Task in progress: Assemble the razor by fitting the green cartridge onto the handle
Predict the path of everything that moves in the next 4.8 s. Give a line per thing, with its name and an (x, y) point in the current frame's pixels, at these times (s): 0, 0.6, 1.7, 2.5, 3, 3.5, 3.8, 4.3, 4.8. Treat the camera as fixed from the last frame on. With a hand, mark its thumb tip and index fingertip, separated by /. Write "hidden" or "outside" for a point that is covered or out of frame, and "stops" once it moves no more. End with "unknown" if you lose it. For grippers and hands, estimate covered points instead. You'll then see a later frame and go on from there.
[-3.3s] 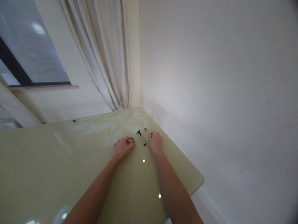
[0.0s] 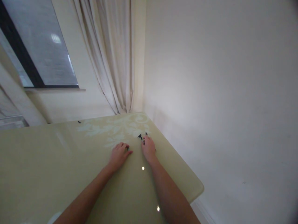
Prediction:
black and silver razor handle: (143, 141) (128, 151) (108, 168) (106, 169) (111, 160) (100, 159) stops
green razor cartridge: (128, 149) (85, 165) (84, 161) stops
green razor cartridge: (140, 136) (123, 142) (103, 169) (101, 171) (104, 159) (97, 149) stops
white toothbrush: (148, 135) (148, 135) (148, 135) (148, 135) (148, 135) (148, 135) (149, 146) (122, 147) (112, 153)
left hand: (130, 150)/(129, 148) (86, 166)/(89, 162) (108, 176)/(109, 165) (108, 177)/(106, 168) (95, 164)/(94, 155) (90, 161)/(89, 156) (90, 159)/(91, 155) (88, 160)/(88, 155) (86, 160)/(88, 160)
right hand: (143, 143)/(142, 139) (129, 150)/(124, 150) (109, 167)/(116, 177) (108, 170)/(109, 180) (109, 161)/(109, 168) (98, 153)/(103, 153) (141, 137)/(141, 134) (129, 148)/(127, 145) (119, 154)/(122, 149)

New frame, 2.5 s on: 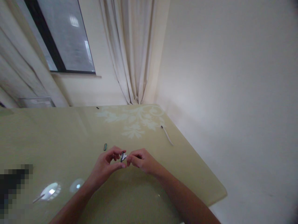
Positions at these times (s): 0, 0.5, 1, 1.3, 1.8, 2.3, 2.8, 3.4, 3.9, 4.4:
black and silver razor handle: (127, 157) (130, 149) (118, 145) (117, 146) (117, 146) (117, 146) (117, 146) (117, 141) (133, 155) (129, 157)
green razor cartridge: (122, 157) (124, 147) (115, 136) (115, 136) (115, 136) (115, 136) (115, 136) (117, 129) (126, 150) (122, 156)
white toothbrush: (167, 136) (167, 136) (167, 136) (168, 141) (140, 137) (130, 141) stops
left hand: (126, 163)/(124, 155) (114, 149)/(112, 140) (107, 145)/(107, 140) (108, 143)/(108, 140) (106, 143)/(106, 139) (105, 144)/(106, 144) (114, 148)/(108, 156) (118, 150)/(114, 158) (121, 153)/(122, 143) (124, 161)/(126, 148)
right hand: (127, 157)/(128, 166) (126, 148)/(126, 154) (115, 139)/(119, 140) (155, 129)/(155, 127) (143, 138)/(141, 136) (133, 142)/(136, 139) (134, 148)/(136, 146) (131, 141)/(129, 146) (130, 150)/(126, 161) (129, 154)/(126, 167)

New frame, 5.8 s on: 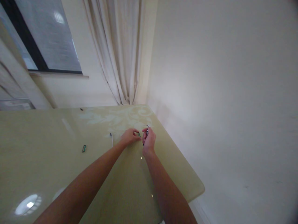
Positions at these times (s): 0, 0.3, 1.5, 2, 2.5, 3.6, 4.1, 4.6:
black and silver razor handle: (146, 134) (146, 135) (115, 152) (114, 153) (111, 152) (108, 157) stops
green razor cartridge: (84, 149) (84, 149) (109, 157) (109, 158) (105, 155) (103, 156) (103, 156) (106, 158)
left hand: (140, 138)/(139, 133) (135, 140)/(133, 130) (111, 161)/(111, 152) (111, 166)/(112, 153) (106, 159)/(109, 151) (102, 162)/(110, 152) (105, 163)/(109, 153) (111, 165)/(111, 156)
right hand: (149, 126)/(143, 131) (148, 127)/(143, 132) (111, 154)/(111, 159) (110, 159)/(109, 162) (112, 151)/(112, 165) (109, 158)/(114, 170) (109, 157)/(109, 172) (109, 160)/(111, 172)

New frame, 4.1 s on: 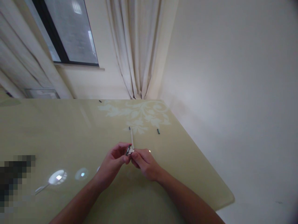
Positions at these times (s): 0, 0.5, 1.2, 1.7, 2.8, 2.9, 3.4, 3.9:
black and silver razor handle: (133, 152) (133, 153) (133, 152) (135, 150) (164, 130) (164, 130) (166, 134) (166, 134)
green razor cartridge: (128, 151) (130, 152) (128, 151) (125, 148) (161, 126) stops
white toothbrush: (132, 138) (132, 138) (132, 138) (132, 138) (132, 138) (129, 145) (159, 130) (175, 127)
left hand: (129, 157)/(130, 147) (133, 159)/(131, 150) (131, 158)/(132, 147) (127, 153)/(128, 143) (130, 153)/(123, 159) (128, 152)/(122, 160) (150, 138)/(147, 145) (155, 133)/(154, 131)
right hand: (132, 152)/(131, 166) (132, 154)/(132, 165) (131, 154)/(130, 163) (130, 154)/(133, 159) (163, 130)/(164, 131) (163, 130)/(165, 131) (152, 126)/(149, 134) (172, 120)/(165, 128)

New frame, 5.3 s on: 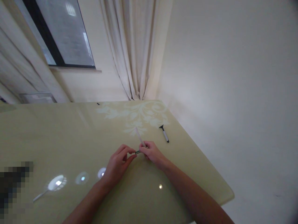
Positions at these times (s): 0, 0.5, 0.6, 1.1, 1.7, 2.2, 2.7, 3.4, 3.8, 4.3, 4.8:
green razor cartridge: (137, 152) (137, 154) (133, 150) (127, 145) (126, 144) stops
white toothbrush: (141, 140) (139, 142) (137, 143) (136, 143) (134, 144) (137, 143) (135, 145) (137, 145) (135, 148) (135, 149) (138, 145)
left hand: (134, 155)/(135, 154) (136, 157)/(137, 148) (133, 153)/(132, 145) (129, 148)/(126, 141) (128, 148)/(125, 140) stops
right hand: (139, 149)/(141, 151) (134, 149)/(134, 153) (139, 143)/(135, 151) (140, 144)/(137, 148) (140, 143)/(136, 148) (140, 142)/(137, 146) (138, 144)/(135, 148) stops

